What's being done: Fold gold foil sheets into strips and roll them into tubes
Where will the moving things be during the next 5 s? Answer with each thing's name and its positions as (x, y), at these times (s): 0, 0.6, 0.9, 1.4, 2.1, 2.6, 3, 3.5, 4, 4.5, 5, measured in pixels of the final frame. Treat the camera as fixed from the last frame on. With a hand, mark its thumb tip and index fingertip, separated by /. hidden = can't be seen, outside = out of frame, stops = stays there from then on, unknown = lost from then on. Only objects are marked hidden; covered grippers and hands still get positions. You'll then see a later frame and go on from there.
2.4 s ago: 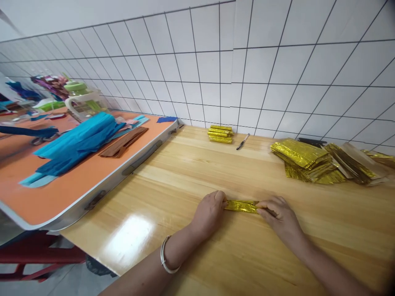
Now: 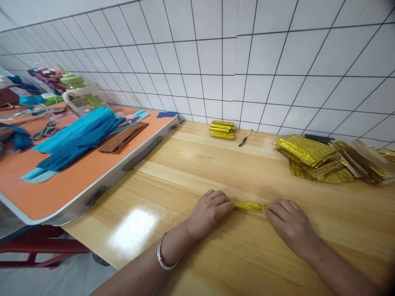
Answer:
gold foil strip: (248, 206) (250, 212) (250, 212) (254, 213) (252, 213) (250, 213) (251, 213) (252, 213) (257, 205) (257, 197) (256, 197)
left hand: (231, 209)/(236, 207) (237, 228)/(240, 220) (244, 231)/(241, 229) (258, 245)/(255, 219) (253, 259)/(255, 219) (233, 228)/(243, 219) (245, 214)/(237, 214) (242, 215)/(237, 206) (242, 203)/(241, 203) (242, 202)/(247, 199) (244, 210)/(252, 203)
right hand: (273, 215)/(262, 212) (281, 232)/(265, 218) (280, 235)/(263, 219) (281, 234)/(264, 218) (254, 240)/(250, 213) (272, 236)/(260, 220) (260, 216)/(263, 222) (261, 214)/(261, 206) (272, 208)/(272, 214) (276, 212)/(269, 208) (273, 216)/(258, 200)

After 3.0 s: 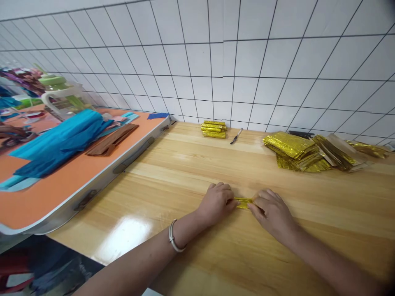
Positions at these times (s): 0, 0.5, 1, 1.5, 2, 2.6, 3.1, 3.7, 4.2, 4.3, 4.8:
gold foil strip: (243, 203) (244, 203) (248, 195) (248, 188) (247, 188) (246, 188) (246, 188) (249, 189) (247, 188) stops
left hand: (238, 204)/(231, 205) (236, 205)/(230, 198) (234, 195)/(234, 195) (235, 194)/(239, 191) (237, 201)/(244, 194) (226, 199)/(236, 191) (244, 188)/(234, 187) (236, 187)/(233, 186) (229, 187)/(232, 186) (228, 186)/(232, 186) (226, 185)/(232, 186)
right hand: (252, 204)/(254, 210) (252, 204)/(252, 196) (261, 197)/(262, 202) (266, 200)/(259, 198) (263, 204)/(250, 192) (277, 209)/(261, 197) (253, 191)/(259, 192) (262, 194)/(264, 192) (265, 194)/(264, 192) (266, 194)/(265, 190) (267, 195)/(261, 190)

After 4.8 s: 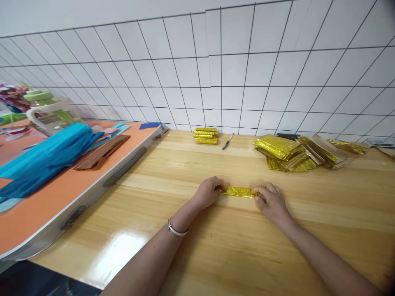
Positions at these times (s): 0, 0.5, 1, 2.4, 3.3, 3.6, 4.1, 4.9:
left hand: (219, 190)/(225, 191) (242, 211)/(243, 190) (244, 223)/(247, 193) (222, 202)/(232, 193) (231, 202)/(236, 194) (232, 208)/(235, 194) (230, 192)/(232, 188) (227, 193)/(229, 196)
right hand: (259, 197)/(253, 193) (259, 197)/(253, 193) (240, 213)/(239, 191) (261, 212)/(252, 196) (237, 207)/(234, 190) (239, 212)/(235, 190) (258, 197)/(251, 188) (257, 198)/(252, 197)

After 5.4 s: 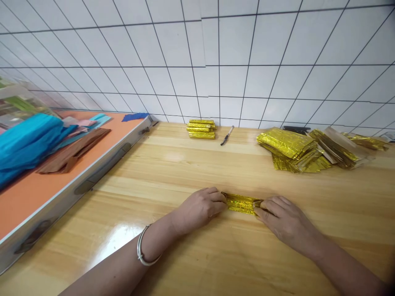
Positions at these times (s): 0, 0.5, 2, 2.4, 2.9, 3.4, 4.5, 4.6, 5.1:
left hand: (223, 209)/(228, 211) (223, 208)/(226, 209) (223, 198)/(222, 200) (223, 199)/(220, 200) (222, 198)/(219, 198) (229, 209)/(233, 208) (240, 221)/(252, 212) (241, 221)/(252, 214) (227, 222)/(242, 208)
right hand: (264, 216)/(257, 213) (263, 217)/(255, 211) (264, 205)/(264, 210) (263, 205)/(264, 209) (261, 206)/(265, 210) (262, 205)/(267, 209) (276, 211)/(271, 212) (273, 221)/(264, 211) (248, 228)/(244, 206)

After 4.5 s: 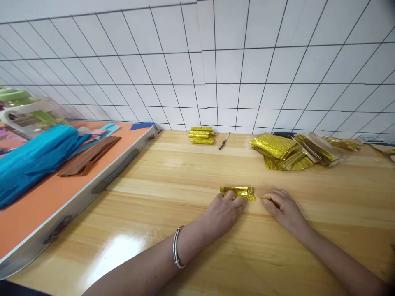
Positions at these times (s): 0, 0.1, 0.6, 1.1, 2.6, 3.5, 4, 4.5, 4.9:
left hand: (236, 210)/(246, 203) (237, 211)/(245, 204) (225, 211)/(237, 200) (224, 217)/(232, 203) (231, 190)/(236, 191) (224, 202)/(231, 197) (222, 201)/(226, 195) (224, 197)/(227, 199) (222, 194)/(222, 198)
right hand: (264, 200)/(262, 202) (263, 208)/(256, 201) (243, 217)/(239, 199) (251, 218)/(246, 200) (255, 200)/(246, 186) (257, 198)/(249, 190) (261, 198)/(251, 195) (259, 196)/(253, 195) (256, 192)/(256, 196)

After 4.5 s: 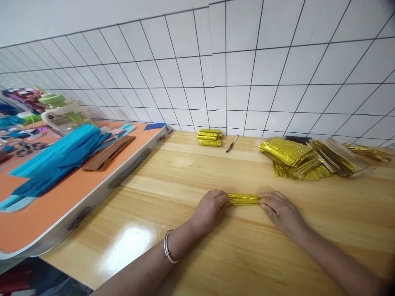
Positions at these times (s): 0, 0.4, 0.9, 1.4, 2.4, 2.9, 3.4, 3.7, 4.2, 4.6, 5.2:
left hand: (228, 203)/(231, 205) (226, 200)/(226, 203) (226, 198)/(225, 202) (226, 197)/(225, 201) (230, 202)/(234, 201) (233, 204)/(240, 198) (235, 206)/(244, 197) (234, 207)/(240, 204) (237, 205)/(240, 203) (234, 203)/(239, 202) (229, 205)/(231, 205)
right hand: (266, 205)/(259, 204) (262, 201)/(262, 204) (262, 201)/(263, 204) (262, 201)/(265, 205) (262, 201)/(259, 201) (261, 200)/(258, 201) (260, 201)/(256, 201) (261, 203)/(256, 201) (263, 206)/(254, 202) (258, 203)/(251, 202) (263, 206)/(254, 205)

